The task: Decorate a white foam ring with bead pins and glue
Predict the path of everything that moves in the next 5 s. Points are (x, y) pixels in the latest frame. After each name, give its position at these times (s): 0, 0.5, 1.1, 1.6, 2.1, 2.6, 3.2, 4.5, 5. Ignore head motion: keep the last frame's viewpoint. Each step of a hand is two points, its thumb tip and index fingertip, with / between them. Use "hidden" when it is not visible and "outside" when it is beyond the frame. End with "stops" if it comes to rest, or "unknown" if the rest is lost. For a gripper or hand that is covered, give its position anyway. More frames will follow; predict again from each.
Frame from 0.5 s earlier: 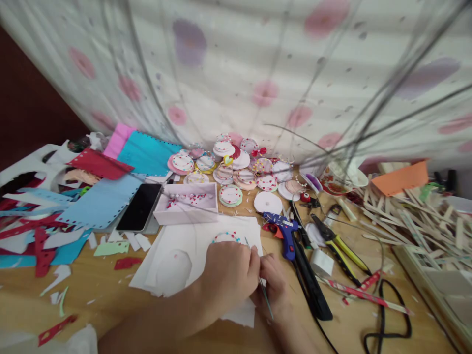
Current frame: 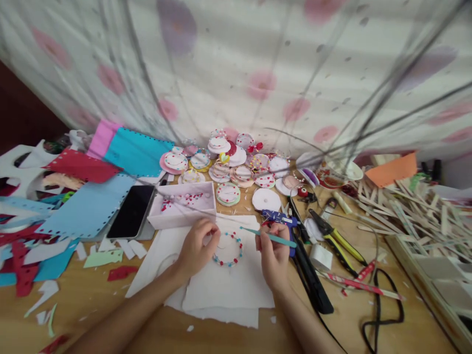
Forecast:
teal tweezers: (271, 237) (257, 240) (253, 243) (251, 245) (254, 241) (249, 248) (252, 247) (254, 244) (265, 237)
left hand: (216, 231)/(218, 237) (217, 236)/(219, 241) (218, 236)/(219, 241) (218, 235)/(219, 240) (217, 236)/(219, 241) (218, 235)/(218, 241) (217, 235)/(219, 240) (221, 240)/(223, 246) (220, 243)/(223, 246)
right hand: (264, 232)/(271, 237) (250, 235)/(255, 239) (245, 238)/(250, 242) (244, 242)/(247, 241) (248, 237)/(250, 237) (242, 245)/(244, 243) (243, 243)/(245, 240) (251, 246)/(246, 241) (260, 238)/(258, 235)

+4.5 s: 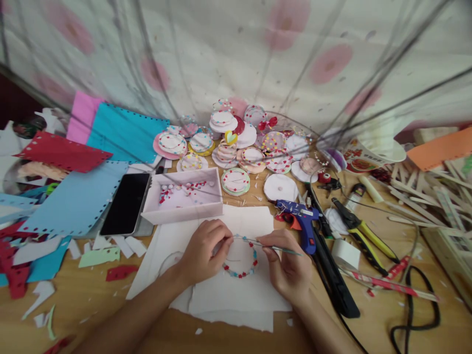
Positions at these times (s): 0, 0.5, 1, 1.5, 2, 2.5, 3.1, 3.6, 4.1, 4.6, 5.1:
teal tweezers: (271, 247) (284, 237) (275, 234) (274, 234) (274, 235) (275, 235) (276, 236) (275, 236) (276, 239) (275, 263) (257, 286)
white foam ring with red and blue beads: (240, 257) (239, 257) (241, 264) (241, 265) (242, 265) (242, 264) (241, 265) (241, 265) (242, 266) (241, 264) (238, 262)
left hand: (229, 238)/(231, 245) (227, 241)/(231, 246) (228, 250)/(233, 254) (228, 250)/(233, 254) (229, 250)/(233, 254) (228, 251)/(232, 256) (229, 251)/(232, 256) (229, 251)/(233, 255) (228, 251)/(231, 256) (228, 250)/(229, 257) (229, 245)/(227, 253)
right hand: (267, 247)/(261, 244) (278, 238)/(275, 234) (275, 233)/(273, 232) (272, 231)/(271, 232) (272, 233)/(270, 233) (274, 233)/(271, 232) (272, 234)/(271, 233) (271, 235)/(270, 234) (271, 237)/(271, 237) (269, 258)/(260, 263) (256, 281)/(246, 274)

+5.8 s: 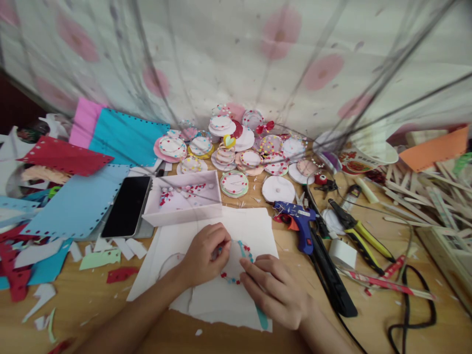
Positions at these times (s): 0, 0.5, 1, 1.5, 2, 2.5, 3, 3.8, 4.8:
teal tweezers: (254, 289) (265, 272) (268, 256) (265, 271) (260, 282) (272, 297) (282, 240) (279, 234) (288, 254)
left hand: (228, 243)/(226, 251) (227, 242)/(225, 251) (229, 241)/(231, 249) (230, 245)/(222, 255) (230, 246)/(223, 257) (228, 246)/(223, 255) (233, 248)/(223, 255) (230, 242)/(229, 255) (227, 266)/(225, 263)
right hand: (253, 287)/(242, 279) (260, 268)/(250, 263) (263, 259)/(257, 254) (258, 271)/(250, 267) (255, 281)/(244, 275) (263, 286)/(255, 284) (285, 237)/(280, 236) (283, 231)/(280, 233) (296, 258)/(285, 246)

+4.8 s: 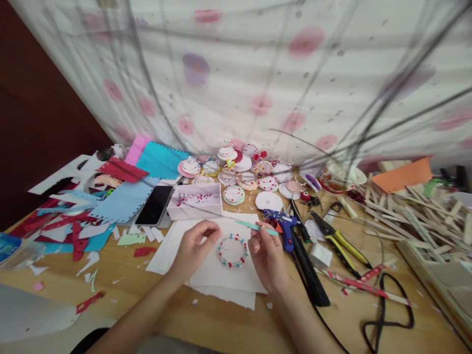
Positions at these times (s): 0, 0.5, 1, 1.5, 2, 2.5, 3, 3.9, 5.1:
teal tweezers: (258, 228) (260, 228) (253, 210) (213, 198) (228, 194) (260, 224) (263, 227) (256, 229) (262, 232)
left hand: (219, 233)/(218, 234) (184, 234)/(185, 226) (196, 218)/(200, 218) (195, 218)/(200, 216) (196, 216)/(200, 213) (212, 235)/(215, 229) (230, 223)/(233, 227) (228, 226)/(230, 229) (227, 221)/(230, 227)
right hand: (262, 229)/(258, 225) (258, 228)/(258, 223) (244, 212)/(246, 207) (205, 199)/(201, 200) (220, 195)/(218, 195) (255, 223)/(254, 221) (259, 226)/(258, 224) (251, 228)/(251, 227) (257, 232)/(256, 226)

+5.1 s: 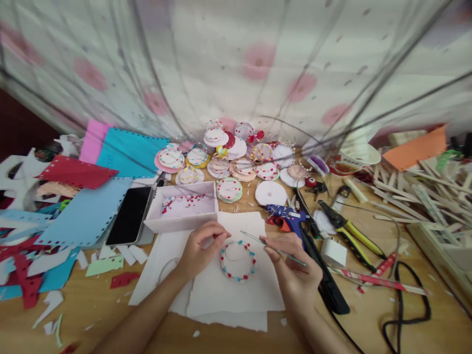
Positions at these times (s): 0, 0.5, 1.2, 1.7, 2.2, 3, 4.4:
blue hot glue gun: (290, 218) (290, 218) (290, 217) (289, 213) (272, 220) (267, 225) (266, 226)
teal tweezers: (274, 250) (261, 280) (205, 260) (207, 261) (206, 266) stops
left hand: (225, 234)/(230, 240) (252, 248)/(246, 275) (215, 233)/(210, 249) (215, 242)/(206, 254) (215, 248)/(203, 258) (216, 248)/(200, 253) (216, 248)/(200, 252)
right hand: (267, 247)/(266, 243) (263, 277)/(251, 274) (276, 229)/(300, 227) (282, 226)/(300, 219) (265, 235)/(287, 225) (264, 239)/(281, 232) (266, 240)/(280, 231)

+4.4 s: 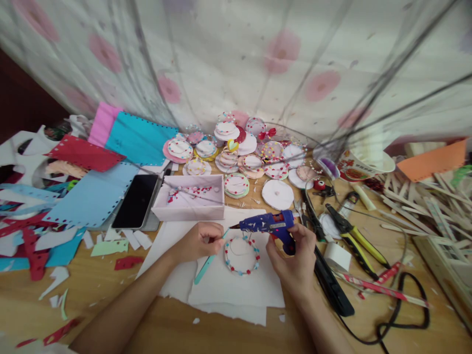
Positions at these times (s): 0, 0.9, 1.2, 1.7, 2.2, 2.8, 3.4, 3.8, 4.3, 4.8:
blue hot glue gun: (273, 224) (273, 225) (273, 225) (312, 215) (316, 248) (317, 262) stops
teal tweezers: (209, 260) (209, 260) (209, 260) (209, 259) (209, 257) (220, 279) (254, 287) (286, 243) (267, 231) (266, 233)
left hand: (221, 241)/(205, 243) (221, 242)/(205, 244) (221, 242)/(205, 244) (220, 242)/(205, 245) (222, 237)/(207, 247) (231, 243)/(225, 263) (259, 248)/(243, 274) (225, 225)/(223, 240) (225, 241)/(224, 252) (225, 242)/(223, 252)
right hand: (272, 237)/(288, 230) (272, 239)/(287, 231) (271, 238)/(287, 231) (296, 227)/(330, 230) (311, 256)/(329, 253) (340, 302)/(379, 309) (256, 274)/(247, 277) (273, 240)/(275, 237) (262, 230)/(259, 230) (260, 232)/(258, 231)

